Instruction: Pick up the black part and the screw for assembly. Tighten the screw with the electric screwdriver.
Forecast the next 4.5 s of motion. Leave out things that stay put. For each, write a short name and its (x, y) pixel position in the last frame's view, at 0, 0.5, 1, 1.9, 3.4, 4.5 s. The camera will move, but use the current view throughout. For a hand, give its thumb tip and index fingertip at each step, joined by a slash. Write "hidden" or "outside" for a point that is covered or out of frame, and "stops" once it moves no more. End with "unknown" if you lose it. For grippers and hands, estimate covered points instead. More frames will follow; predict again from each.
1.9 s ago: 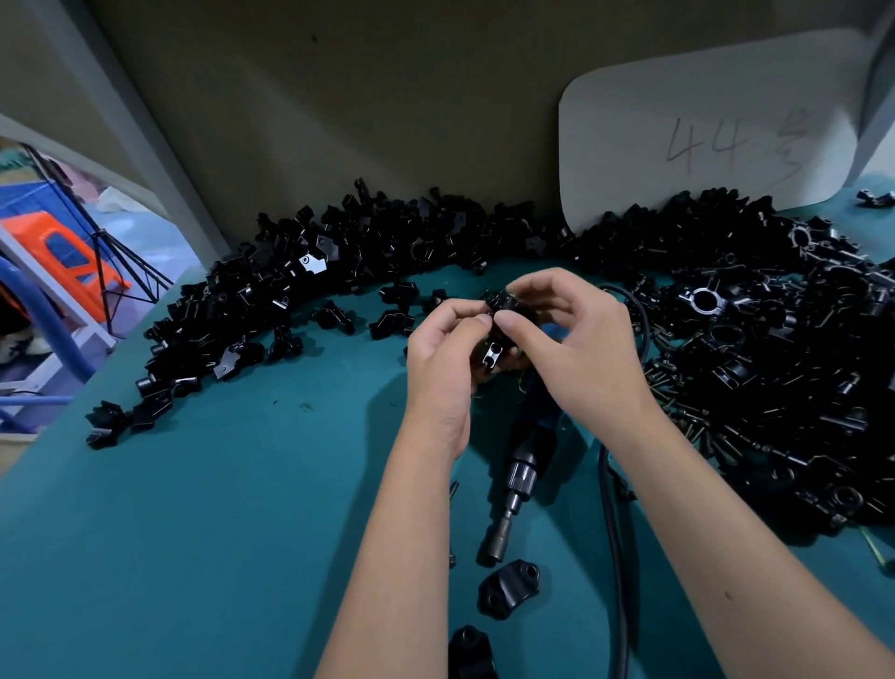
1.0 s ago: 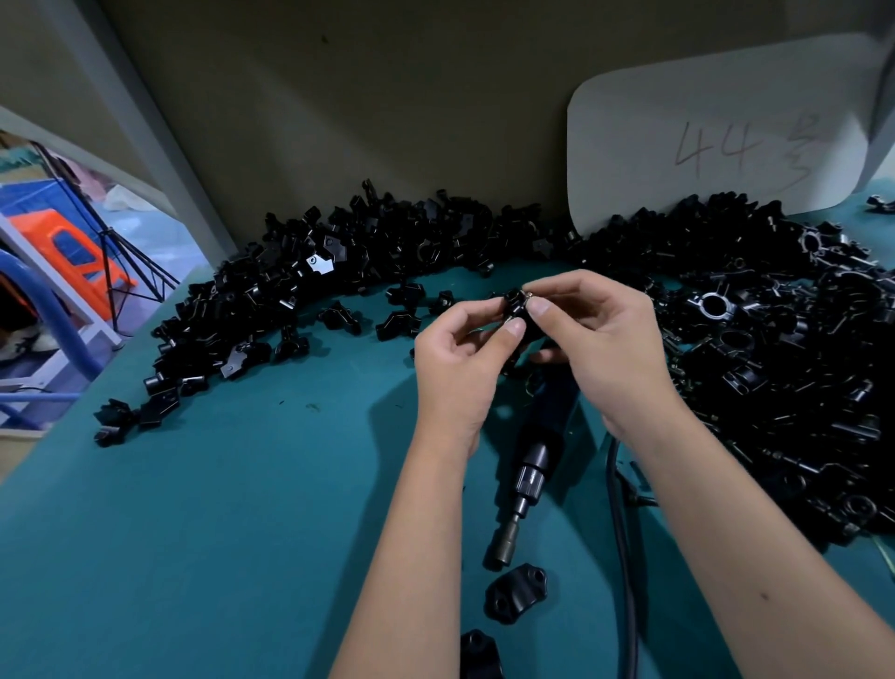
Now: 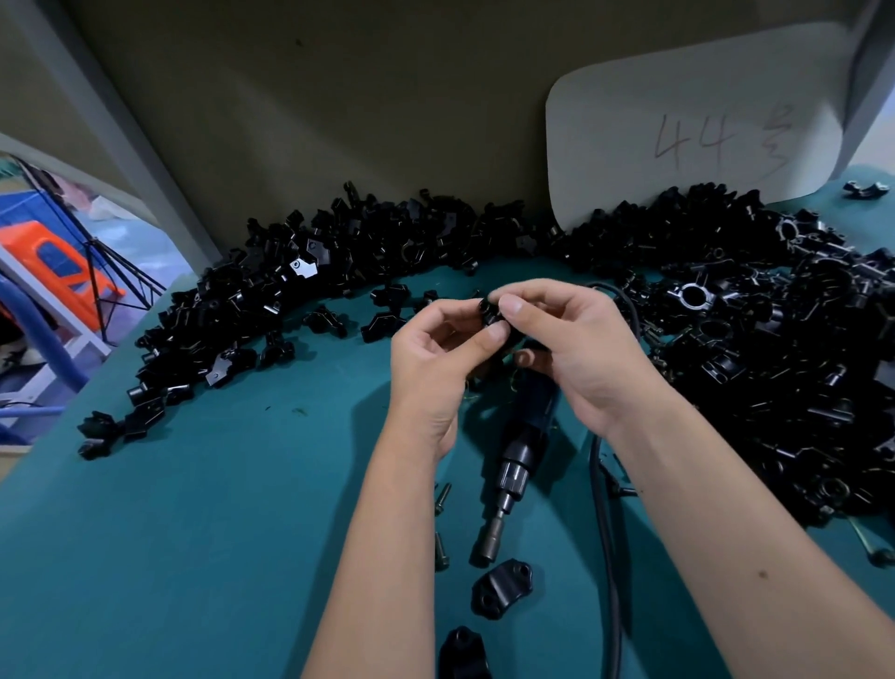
blue electric screwdriver: (529, 421) (529, 421) (529, 421) (533, 404) (645, 263) (637, 261)
black clamp assembly: (495, 319) (495, 329) (469, 331) (450, 343) (471, 390) (470, 388)
left hand: (507, 332)/(491, 310) (510, 340)/(496, 321) (462, 302)/(478, 316) (448, 326)/(439, 351) (483, 374)/(466, 386) (482, 371)/(464, 386)
right hand: (498, 299)/(491, 301) (487, 297)/(513, 324) (482, 327)/(488, 301) (503, 353)/(565, 348) (626, 213)/(649, 235) (616, 212)/(640, 233)

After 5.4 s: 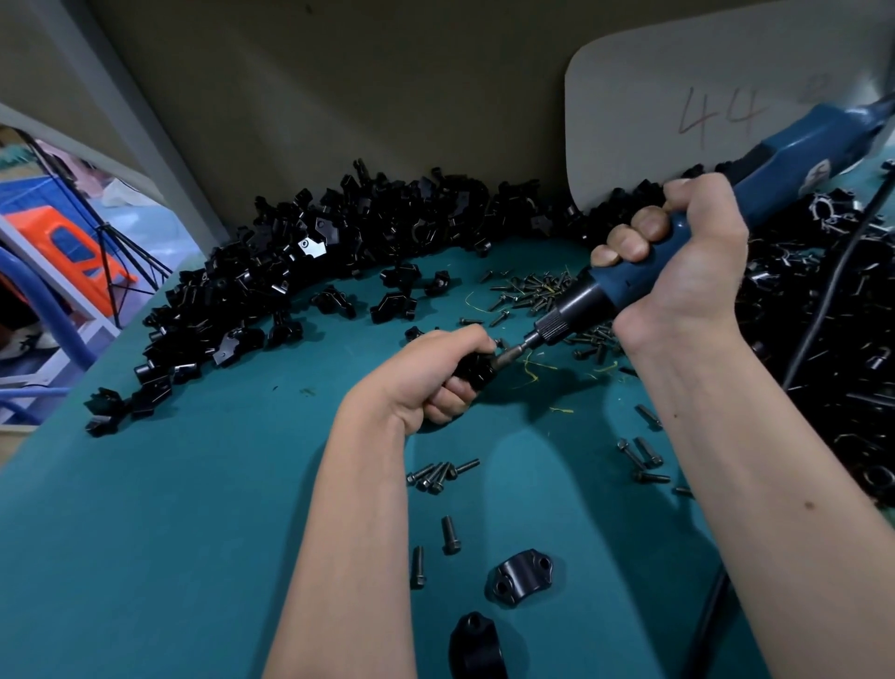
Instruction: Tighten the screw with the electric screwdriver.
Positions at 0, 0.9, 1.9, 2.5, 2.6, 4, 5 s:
blue electric screwdriver: (668, 246) (672, 231) (699, 230) (699, 232) (698, 231) (687, 245) (690, 247)
black clamp assembly: (475, 368) (484, 366) (486, 342) (484, 346) (486, 347) (480, 345) (482, 334)
left hand: (490, 350)/(470, 366) (499, 342)/(474, 360) (517, 338)/(511, 363) (532, 355)/(512, 360) (533, 354)/(513, 358) (526, 364)/(480, 363) (536, 349)/(497, 356)
right hand: (651, 196)/(672, 221) (665, 168)/(689, 191) (721, 135)/(716, 186) (716, 145)/(709, 194) (709, 148)/(711, 193) (678, 189)/(697, 223) (694, 193)/(701, 211)

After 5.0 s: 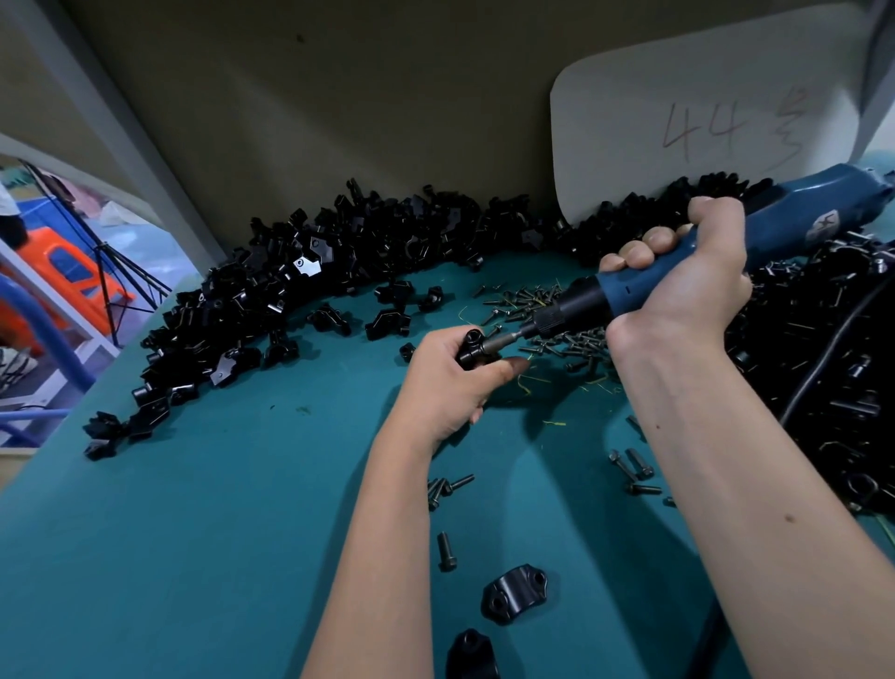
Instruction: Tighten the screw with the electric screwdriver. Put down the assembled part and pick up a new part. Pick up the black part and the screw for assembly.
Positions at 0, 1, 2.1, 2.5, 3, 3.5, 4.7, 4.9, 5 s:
blue electric screwdriver: (671, 263) (681, 256) (526, 388) stops
black clamp assembly: (474, 350) (476, 339) (448, 314) (606, 301) (845, 281) hidden hidden hidden hidden
black clamp half with mounting tab: (387, 325) (387, 325) (387, 325) (387, 325) (387, 325) (387, 325) (387, 305) (388, 301) (379, 308)
black curved clamp cap: hidden hidden hidden hidden hidden hidden (571, 213) (512, 270) (506, 289)
left hand: (527, 364)/(489, 372) (507, 343)/(470, 359) (414, 282)/(437, 309) (640, 262)/(662, 299) (858, 290)/(853, 264) (608, 265)/(613, 263) (401, 330)/(393, 293) (399, 294)/(382, 281) (387, 292)/(400, 284)
right hand: (674, 211)/(681, 228) (682, 198)/(687, 232) (482, 285)/(515, 289) (655, 252)/(683, 268) (873, 242)/outside (647, 240)/(644, 207) (560, 225)/(559, 213) (501, 265)/(504, 257) (498, 289)/(502, 288)

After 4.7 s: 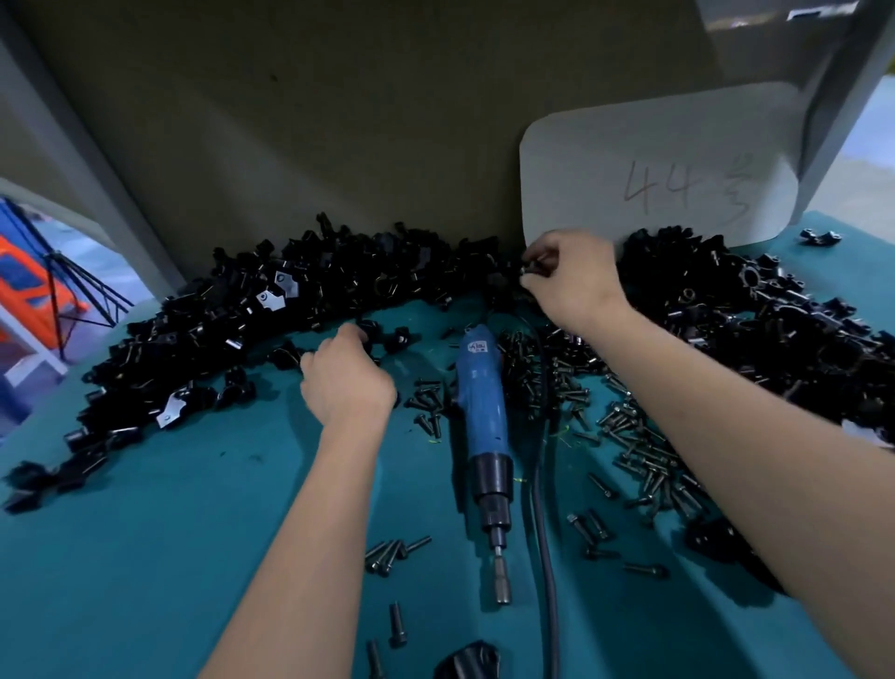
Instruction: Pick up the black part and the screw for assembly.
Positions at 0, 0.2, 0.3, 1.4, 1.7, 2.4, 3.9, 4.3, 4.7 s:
black clamp half with mounting tab: (351, 347) (352, 344) (343, 354) (428, 379) (431, 398) (412, 396) (432, 407) (443, 395) (447, 393)
black curved clamp cap: (536, 265) (475, 323) (468, 344) (490, 360) (448, 373) (449, 365) (446, 379) (459, 371) (464, 370)
left hand: (365, 373)/(357, 333) (362, 339)/(346, 324) (348, 339)/(363, 331) (446, 403)/(427, 349) (438, 413)/(432, 358) (412, 390)/(416, 364) (435, 389)/(448, 379) (444, 380)/(448, 371) (448, 377)/(450, 366)
right hand: (525, 275)/(525, 263) (465, 318)/(468, 310) (461, 343)/(465, 343) (466, 372)/(461, 321) (428, 387)/(429, 337) (423, 369)/(434, 333) (439, 404)/(445, 364) (596, 393)/(569, 378) (618, 447)/(613, 421)

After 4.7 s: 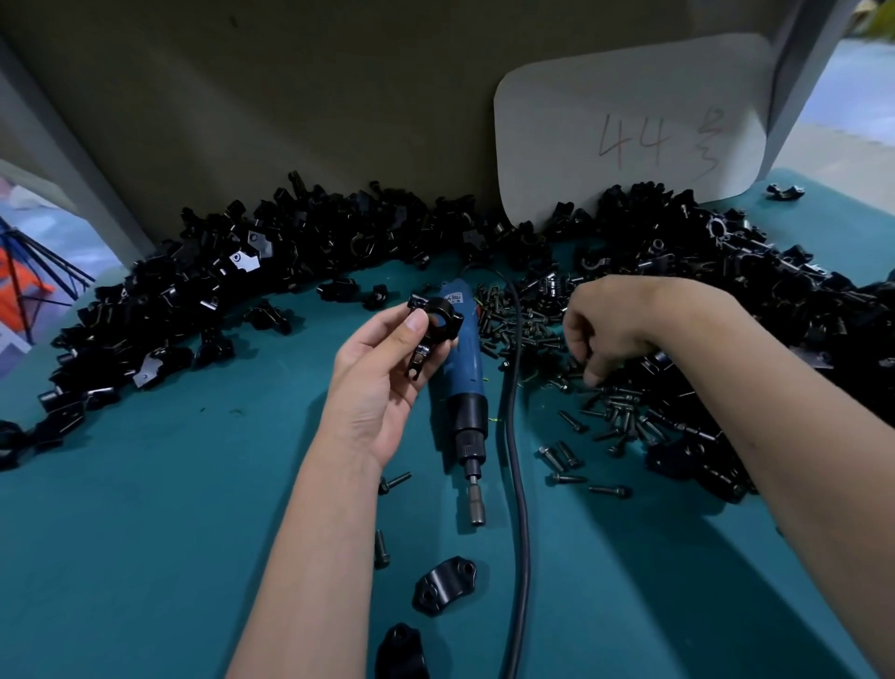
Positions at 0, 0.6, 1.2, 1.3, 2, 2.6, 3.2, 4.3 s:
black clamp half with mounting tab: (424, 339) (429, 342) (435, 351) (436, 351) (457, 341) (396, 346) (402, 333) (429, 336)
black curved clamp cap: (439, 312) (443, 317) (449, 325) (452, 325) (463, 327) (412, 323) (416, 323) (448, 331)
dark metal screw: hidden (514, 323) (552, 331) (533, 316) (458, 317) hidden hidden (423, 313)
dark metal screw: hidden hidden hidden hidden hidden hidden (513, 380) (460, 328)
left hand: (423, 318)/(425, 310) (432, 322)/(431, 312) (444, 334)/(439, 321) (449, 336)/(444, 322) (474, 345)/(460, 318) (405, 324)/(403, 324) (424, 335)/(412, 326) (454, 349)/(444, 323)
right hand: (589, 388)/(584, 364) (517, 339)/(518, 324) (551, 340)/(546, 332) (538, 319)/(529, 316) (457, 306)/(501, 342) (520, 399)/(511, 385) (502, 385)/(515, 387) (448, 306)/(476, 327)

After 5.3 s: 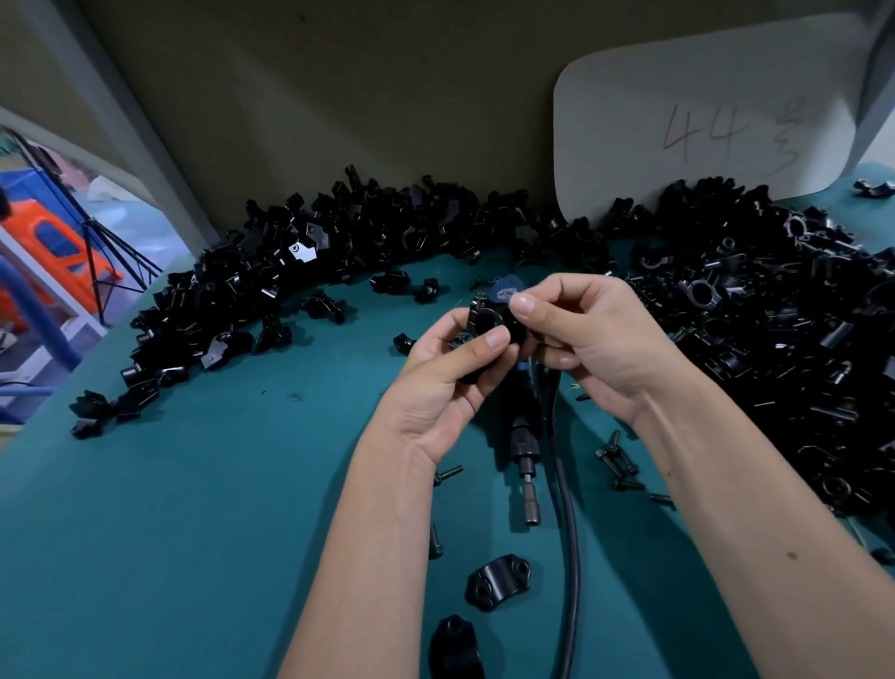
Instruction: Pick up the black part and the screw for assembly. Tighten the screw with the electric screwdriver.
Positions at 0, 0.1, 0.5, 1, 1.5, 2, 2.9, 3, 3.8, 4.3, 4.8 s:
blue electric screwdriver: (520, 392) (520, 392) (520, 392) (520, 392) (541, 367) (650, 277) (700, 270) (698, 271) (684, 271) (685, 274) (678, 280)
black clamp half with mounting tab: (484, 326) (486, 324) (492, 333) (438, 348) (425, 366) (477, 377) (488, 367) stops
black curved clamp cap: (503, 318) (504, 317) (504, 323) (453, 327) (439, 346) (487, 379) (502, 388) stops
dark metal screw: (478, 300) (482, 299) (473, 310) (464, 323) (456, 333) hidden hidden hidden hidden hidden hidden
dark metal screw: (524, 321) (525, 322) (503, 331) (480, 342) (460, 350) (480, 361) (518, 382) stops
left hand: (506, 335)/(500, 314) (509, 338)/(499, 318) (525, 355)/(494, 327) (462, 329)/(451, 324) (433, 327)/(437, 351) (481, 354)/(475, 363) (500, 363)/(490, 370) stops
right hand: (516, 303)/(516, 314) (508, 300)/(537, 318) (499, 310)/(502, 312) (505, 285)/(529, 316) (504, 338)/(526, 332) (693, 170)/(646, 213) (713, 193)/(731, 216) (712, 196)/(731, 220) (695, 197)/(722, 213) (691, 202)/(713, 220) (686, 203)/(707, 217)

